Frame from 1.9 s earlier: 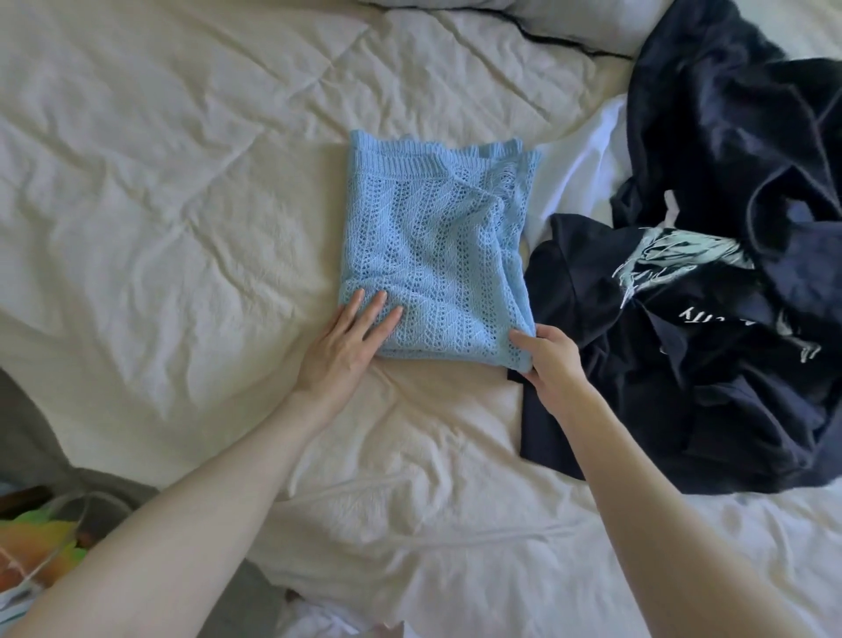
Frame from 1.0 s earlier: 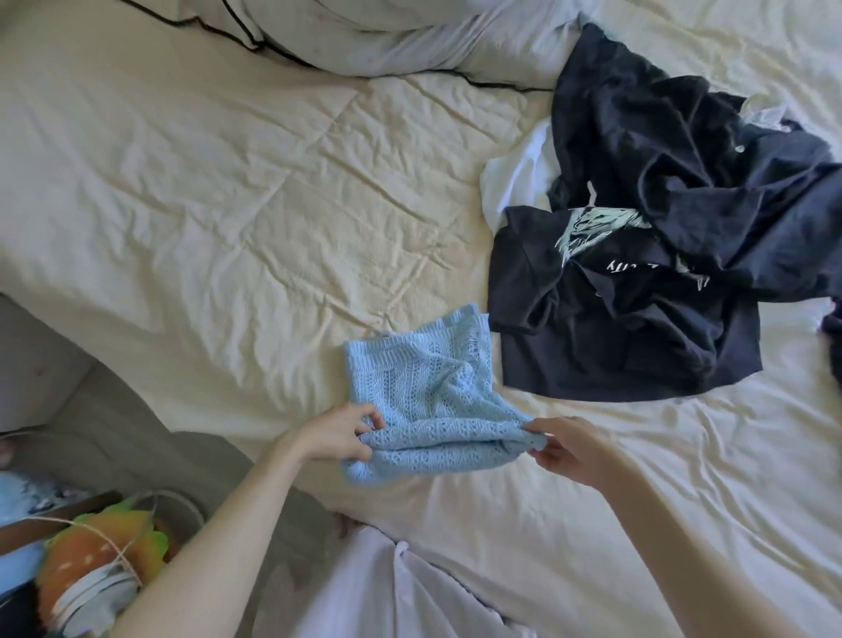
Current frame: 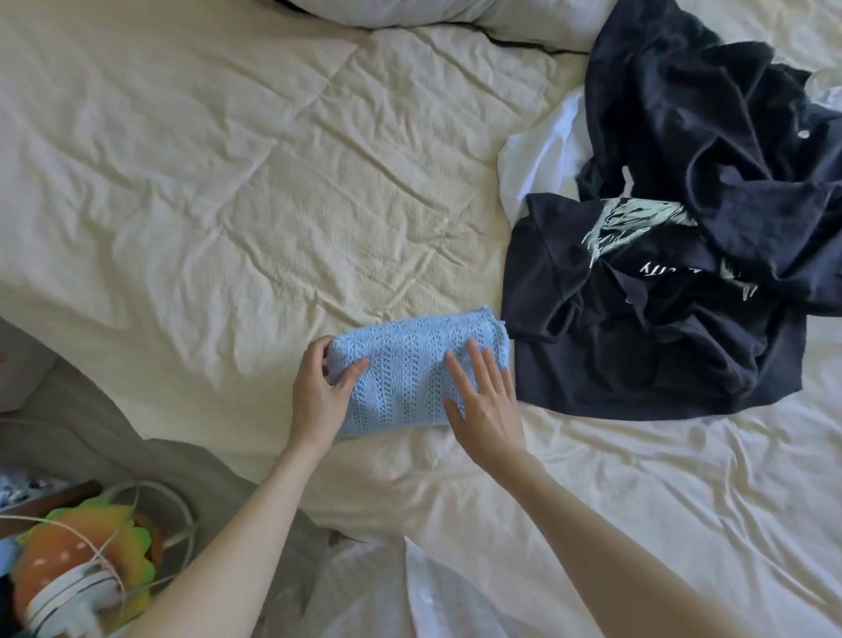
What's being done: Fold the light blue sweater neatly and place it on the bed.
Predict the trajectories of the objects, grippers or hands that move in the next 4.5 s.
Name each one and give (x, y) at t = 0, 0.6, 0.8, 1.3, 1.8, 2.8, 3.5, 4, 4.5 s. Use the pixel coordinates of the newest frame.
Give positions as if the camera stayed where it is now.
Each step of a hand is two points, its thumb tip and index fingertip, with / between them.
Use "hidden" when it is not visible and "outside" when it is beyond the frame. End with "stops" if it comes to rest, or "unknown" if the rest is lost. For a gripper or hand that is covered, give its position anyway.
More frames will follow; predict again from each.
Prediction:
light blue knit sweater: (417, 374) (416, 376) (415, 375) (471, 446) outside outside outside outside outside
left hand: (365, 358)/(341, 341) (354, 375)/(354, 380) (359, 372)/(358, 380) (399, 425)/(397, 417) outside outside outside outside outside
right hand: (447, 394)/(450, 349) (477, 361)/(485, 374) (478, 360)/(483, 370) (560, 458)/(555, 452) outside outside outside outside outside

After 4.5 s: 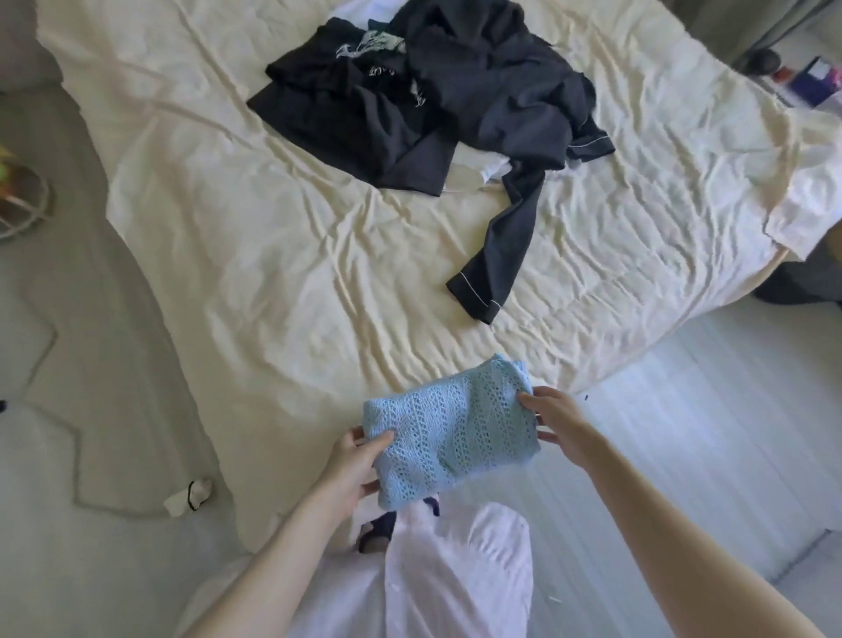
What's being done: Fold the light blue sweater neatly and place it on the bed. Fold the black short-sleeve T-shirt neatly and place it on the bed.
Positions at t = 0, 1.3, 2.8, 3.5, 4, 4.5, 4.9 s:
light blue knit sweater: (451, 430) (461, 351) stops
black short-sleeve T-shirt with butterfly print: (358, 112) (358, 112) (358, 112) (358, 112) (358, 112) (358, 112) (329, 47)
left hand: (394, 430)/(386, 427) (261, 449)/(228, 409) outside outside (82, 2)/outside (235, 60)/(258, 48) (258, 56)/(284, 39)
right hand: (517, 396)/(513, 396) (353, 386)/(355, 336) outside outside (198, 10)/outside (347, 91)/(370, 79) (342, 64)/(343, 68)

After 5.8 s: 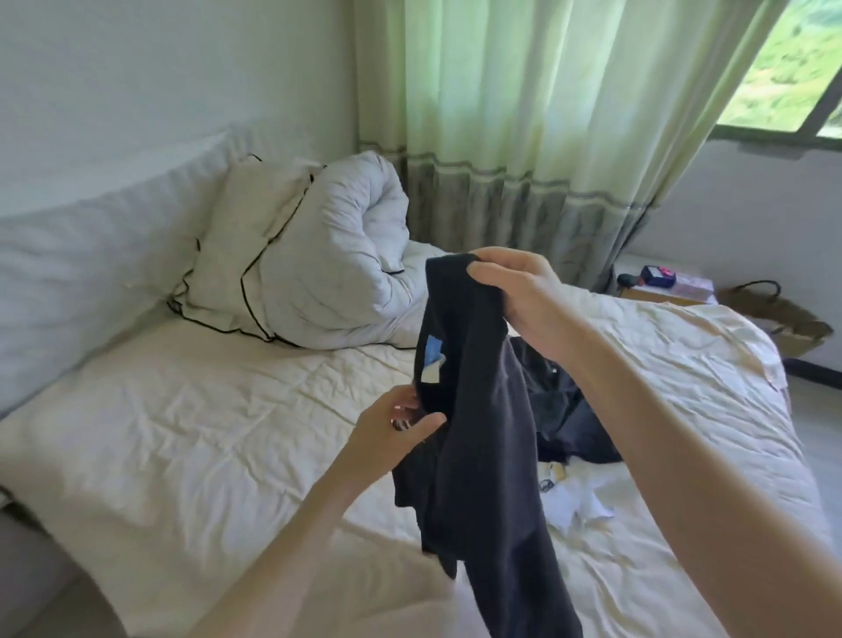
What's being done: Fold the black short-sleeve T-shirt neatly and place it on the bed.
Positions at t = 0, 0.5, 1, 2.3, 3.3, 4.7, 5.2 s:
black short-sleeve T-shirt with butterfly print: (480, 454) (381, 408) (327, 383) outside (310, 537) (313, 496) (322, 483)
left hand: (440, 415)/(433, 397) (260, 346)/(267, 341) (178, 252)/(193, 253) outside (213, 398)/(186, 406) (273, 428)/(270, 416) (188, 431)/(193, 430)
right hand: (465, 272)/(450, 272) (440, 214)/(420, 205) (429, 241)/(404, 238) (522, 539)/(529, 569) (395, 366)/(397, 363) (352, 438)/(359, 420) (255, 459)/(259, 442)

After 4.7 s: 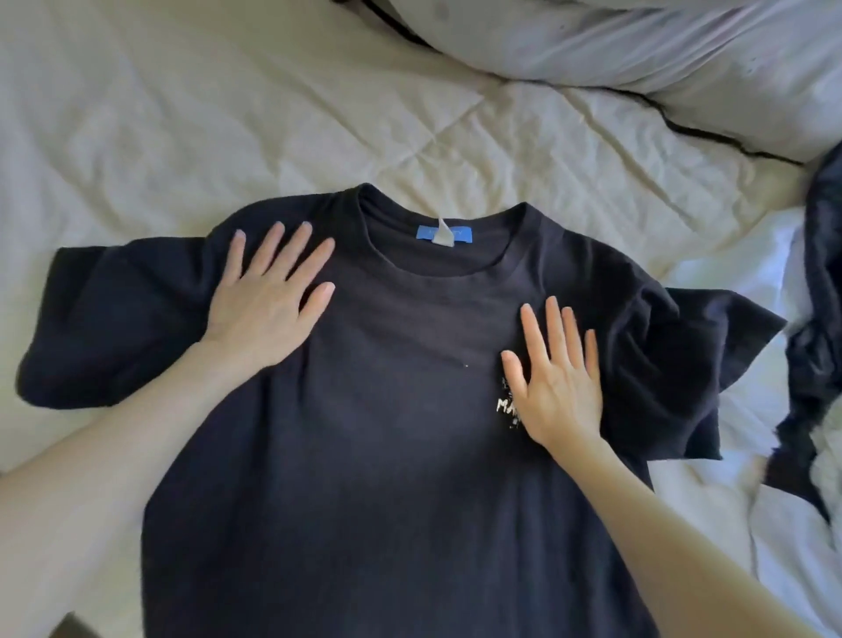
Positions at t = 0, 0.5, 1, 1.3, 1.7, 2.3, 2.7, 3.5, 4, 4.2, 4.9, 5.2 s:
black short-sleeve T-shirt with butterfly print: (401, 460) (422, 450) (417, 422) (407, 435) (397, 453) (331, 496) (368, 477) (372, 480) (389, 488) (387, 492) (405, 497) (406, 495)
left hand: (330, 286)/(325, 242) (118, 231)/(143, 226) (45, 228)/(45, 243) (21, 334)/(70, 398) outside (150, 344)/(136, 313) (183, 390)/(170, 366) (213, 436)/(207, 418) (285, 473)/(281, 446) (370, 475)/(365, 413) (551, 453)/(545, 389) (554, 451)/(546, 389)
right hand: (509, 356)/(530, 311) (277, 369)/(291, 315) (255, 349)/(282, 300) (257, 348)/(283, 299) (188, 385)/(210, 321) (319, 392)/(295, 383) (306, 268)/(340, 240) (318, 283)/(340, 264) (361, 292)/(361, 287) (437, 351)/(435, 329) (737, 432)/(740, 424) (730, 454)/(740, 449)

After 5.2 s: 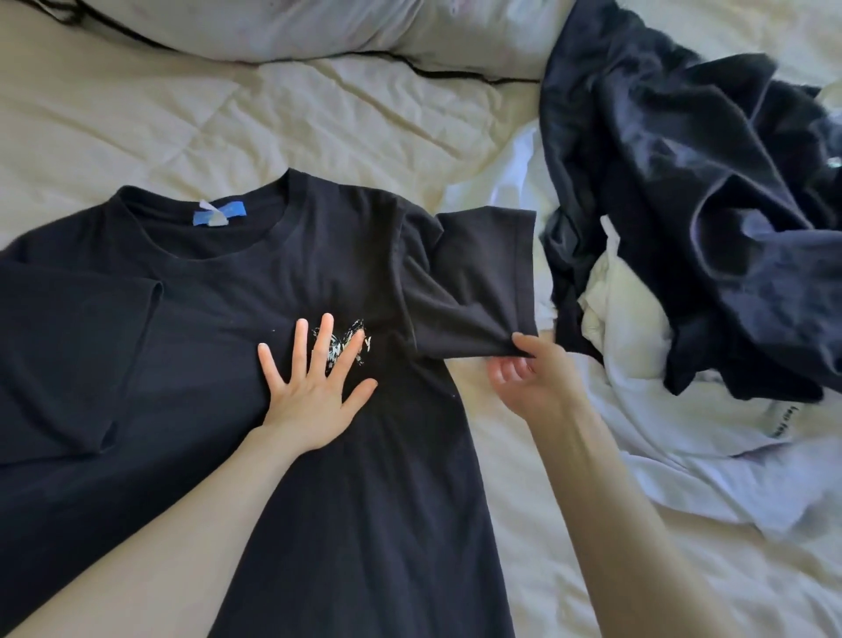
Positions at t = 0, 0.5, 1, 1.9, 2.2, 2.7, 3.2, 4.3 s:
black short-sleeve T-shirt with butterfly print: (224, 454) (264, 455) (279, 447) (285, 439) (274, 446) (270, 448) (247, 448) (239, 505)
left hand: (370, 378)/(353, 327) (254, 190)/(295, 224) (386, 212)/(390, 209) (394, 216)/(393, 219) (370, 249)/(352, 268) (379, 277)/(379, 242) (357, 331)/(363, 279) outside/(39, 604)
right hand: (505, 333)/(511, 326) (365, 406)/(358, 391) (431, 318)/(434, 335) (440, 331)/(430, 334) (407, 364)/(406, 356) (424, 330)/(435, 325) (381, 405)/(389, 352) outside/(406, 629)

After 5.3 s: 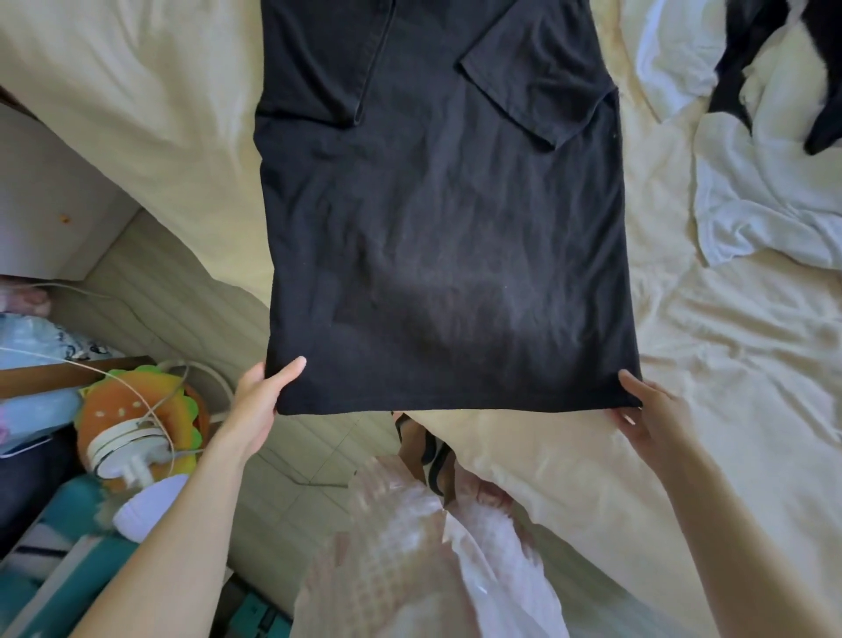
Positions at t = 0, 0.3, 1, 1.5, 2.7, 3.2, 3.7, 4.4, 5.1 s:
black short-sleeve T-shirt with butterfly print: (445, 191) (444, 197) (450, 218) (489, 371) (480, 196) (476, 155) (466, 184) stops
left hand: (305, 359)/(302, 349) (250, 355)/(271, 352) (233, 400)/(246, 400) (224, 563)/(226, 581) (148, 139)/(143, 146) (217, 28)/(207, 28) (272, 57)/(262, 63) (379, 65)/(380, 22) (304, 225)/(267, 202)
right hand: (616, 376)/(615, 381) (623, 377)/(622, 376) (674, 395)/(670, 403) (764, 550)/(747, 529) outside/(825, 156) (765, 44)/(757, 55) (698, 50)/(682, 63) (557, 87)/(562, 54) (574, 250)/(576, 227)

